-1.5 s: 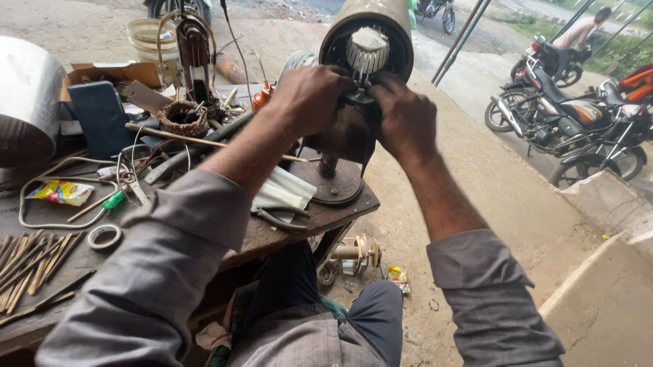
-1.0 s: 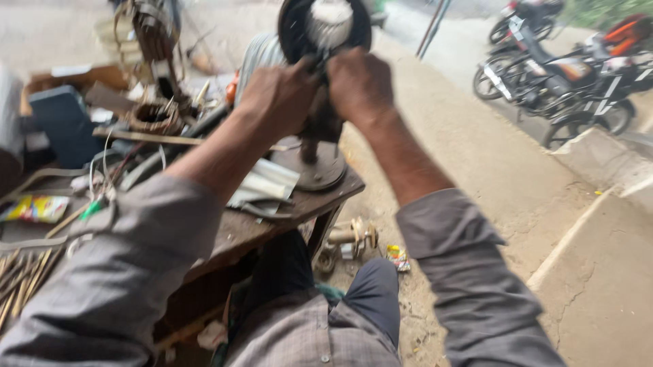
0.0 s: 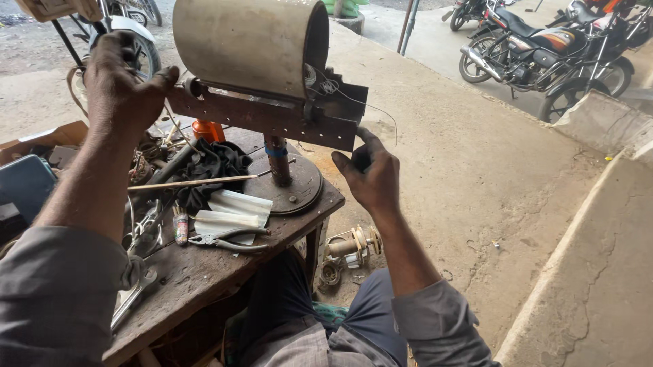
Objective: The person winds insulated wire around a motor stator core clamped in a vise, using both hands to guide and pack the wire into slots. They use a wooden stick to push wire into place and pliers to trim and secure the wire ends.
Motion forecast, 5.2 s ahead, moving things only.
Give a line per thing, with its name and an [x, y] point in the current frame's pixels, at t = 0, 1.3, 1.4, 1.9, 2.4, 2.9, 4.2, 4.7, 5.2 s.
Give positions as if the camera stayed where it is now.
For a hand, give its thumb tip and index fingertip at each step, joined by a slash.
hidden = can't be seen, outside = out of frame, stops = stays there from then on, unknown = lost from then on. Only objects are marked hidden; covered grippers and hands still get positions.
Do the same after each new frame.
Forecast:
cylindrical motor stator: [250, 43] [282, 67] [280, 70] [248, 66] [250, 65] [241, 41] stops
rusty swivel cradle stand: [270, 117] [276, 149] [273, 148] [254, 139] [256, 131] [201, 137] stops
single silver wire coil: hidden hidden hidden [324, 127] [309, 138] [325, 125] [339, 187] [347, 161] [330, 243]
bundle of silver wire coils: hidden [337, 91] [337, 96] [311, 127] [297, 135] [304, 118] stops
left hand: [177, 73]/[134, 39] [261, 86]/[231, 71] [257, 88]/[232, 70] [232, 82]/[220, 56] [202, 70]/[159, 40] [312, 141]/[278, 81] [376, 111]/[359, 123] [319, 102]/[313, 96] [309, 131]/[334, 123]
right hand: [332, 156]/[355, 131] [288, 110]/[292, 117] [281, 113]/[286, 116] [336, 123]/[337, 117] [315, 179]/[317, 161] [326, 156]/[328, 146] [336, 149]/[347, 128] [355, 131]/[347, 134] [370, 143]/[400, 102]

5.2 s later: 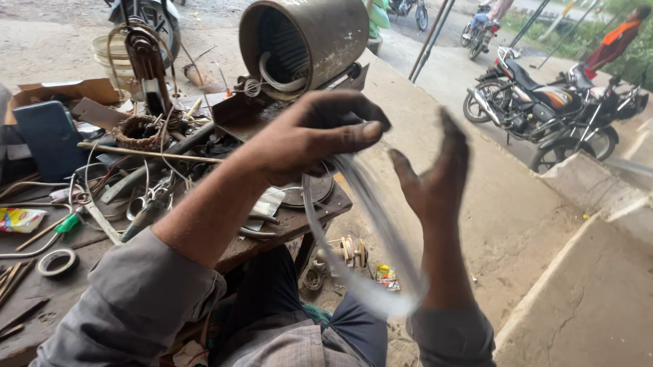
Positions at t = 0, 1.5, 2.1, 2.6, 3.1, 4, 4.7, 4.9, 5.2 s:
rusty swivel cradle stand: [255, 110] [255, 110] [255, 110] [255, 110] [255, 110] [287, 105] [305, 126] [300, 132] [295, 129]
single silver wire coil: [362, 234] [313, 237] [301, 252] [246, 164] [227, 147] [177, 78] [257, 88] [292, 84] [248, 58]
left hand: [370, 129]/[382, 128] [321, 208]/[324, 157] [288, 224]/[310, 141] [166, 172]/[232, 92] [144, 206]/[143, 86] outside [149, 3]/outside outside outside
right hand: [398, 154]/[434, 123] [328, 181]/[343, 174] [318, 163]/[337, 155] [286, 70]/[309, 77] [269, 62]/[292, 78] [273, 151]/[262, 145] [341, 150]/[339, 122] [318, 137]/[310, 97] [306, 148]/[307, 116]

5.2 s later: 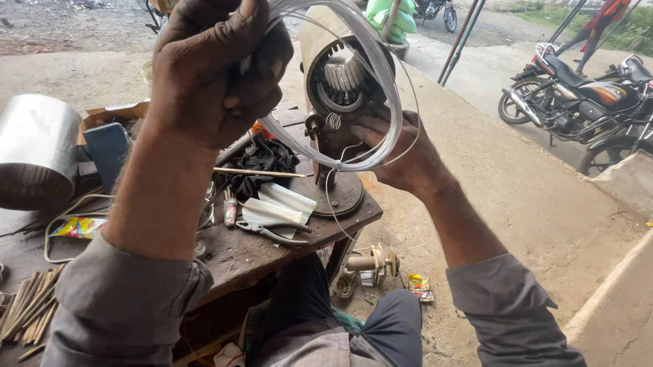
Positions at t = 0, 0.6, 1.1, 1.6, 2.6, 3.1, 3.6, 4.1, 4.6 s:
rusty swivel cradle stand: [345, 141] [352, 122] stops
single silver wire coil: [326, 87] [348, 118] [388, 176] [340, 181] [392, 180] [396, 182] [388, 178] [385, 182] [378, 181]
white insulation paper strip: hidden hidden hidden [271, 234] [353, 254] [401, 98] [384, 82] [383, 81] [357, 71]
left hand: [250, 5]/[264, 25] [290, 48]/[304, 66] [368, 157]/[376, 79] [306, 138]/[308, 125] [377, 168]/[388, 157] [382, 174]/[385, 168] [381, 168]/[388, 161] [371, 167]/[380, 162] [365, 162]/[377, 153]
right hand: [355, 157]/[356, 128] [405, 239]/[408, 221] [286, 215]/[287, 210] [291, 237]/[286, 221] [391, 268]/[373, 246] [415, 102]/[410, 91] [408, 91]/[402, 83] [412, 106]/[412, 97] [388, 90]/[394, 80]

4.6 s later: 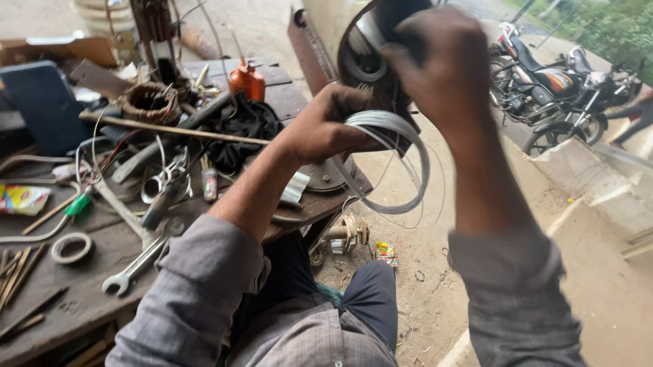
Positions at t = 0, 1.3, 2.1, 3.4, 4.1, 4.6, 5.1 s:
cylindrical motor stator: [365, 36] [362, 23] stops
single silver wire coil: [384, 161] [370, 160] [371, 160] [374, 161] [376, 167] stops
white insulation paper strip: [294, 189] [265, 179] [280, 264] [409, 111] [367, 76] [367, 80] [359, 70]
left hand: [372, 140]/[384, 131] [351, 142]/[359, 134] [350, 140]/[357, 133] [355, 141]/[365, 132] [359, 146]/[362, 142] [358, 145]/[365, 139] [357, 146]/[366, 138]
right hand: [402, 60]/[412, 49] [265, 181]/[267, 180] [273, 298]/[285, 270] [421, 107]/[419, 93] [369, 63]/[370, 51] [369, 64]/[373, 54] [354, 62]/[366, 43]

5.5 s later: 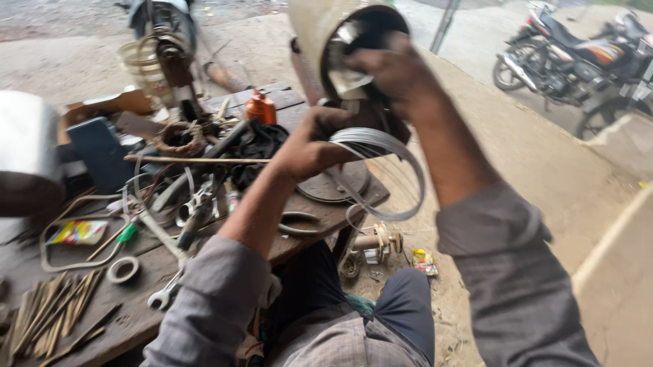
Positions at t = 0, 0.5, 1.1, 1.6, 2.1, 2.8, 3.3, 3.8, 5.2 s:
cylindrical motor stator: [351, 43] [348, 42] [345, 44] [351, 40] [350, 39] [349, 46] [368, 43] [341, 36] [358, 57]
single silver wire coil: [375, 173] [374, 169] [372, 172] [371, 172] [372, 172] [373, 170] [347, 156] [346, 179] [377, 188]
white insulation paper strip: [352, 73] hidden hidden [336, 61] stops
left hand: [355, 153]/[359, 147] [359, 149]/[359, 146] [350, 152]/[354, 148] [353, 149]/[352, 147] [353, 148]/[349, 149] [345, 158]/[344, 155] [319, 158]/[322, 155] [327, 168]/[328, 166] [376, 163]/[380, 117]
right hand: [359, 75]/[362, 53] [356, 50]/[367, 21] [351, 57]/[366, 35] [382, 50]/[400, 18] [382, 43]/[392, 18] [389, 40]/[394, 17] [430, 38]/[422, 16] [359, 46]/[347, 4] [409, 183]/[438, 140]

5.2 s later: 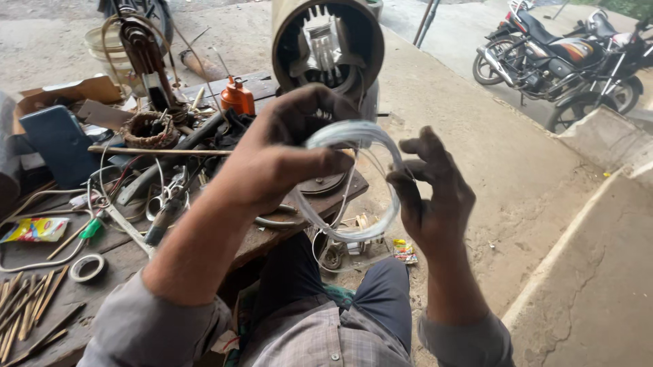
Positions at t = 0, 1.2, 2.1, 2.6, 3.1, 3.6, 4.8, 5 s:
single silver wire coil: [347, 180] [369, 190] [365, 162] [369, 131] [337, 179] [348, 187] [339, 147] [338, 148]
left hand: [343, 154]/[348, 108] [308, 203]/[338, 159] [334, 199]/[345, 113] [351, 231]/[353, 156] [307, 229]/[293, 148] [291, 188]/[284, 110] [345, 143]/[356, 104] [351, 145]/[359, 99]
right hand: [380, 175]/[408, 132] [424, 188]/[425, 154] [412, 135]/[416, 117] [437, 115]/[424, 105] [391, 152]/[387, 135] [375, 165]/[396, 125] [357, 259]/[389, 138] [359, 254]/[387, 148]

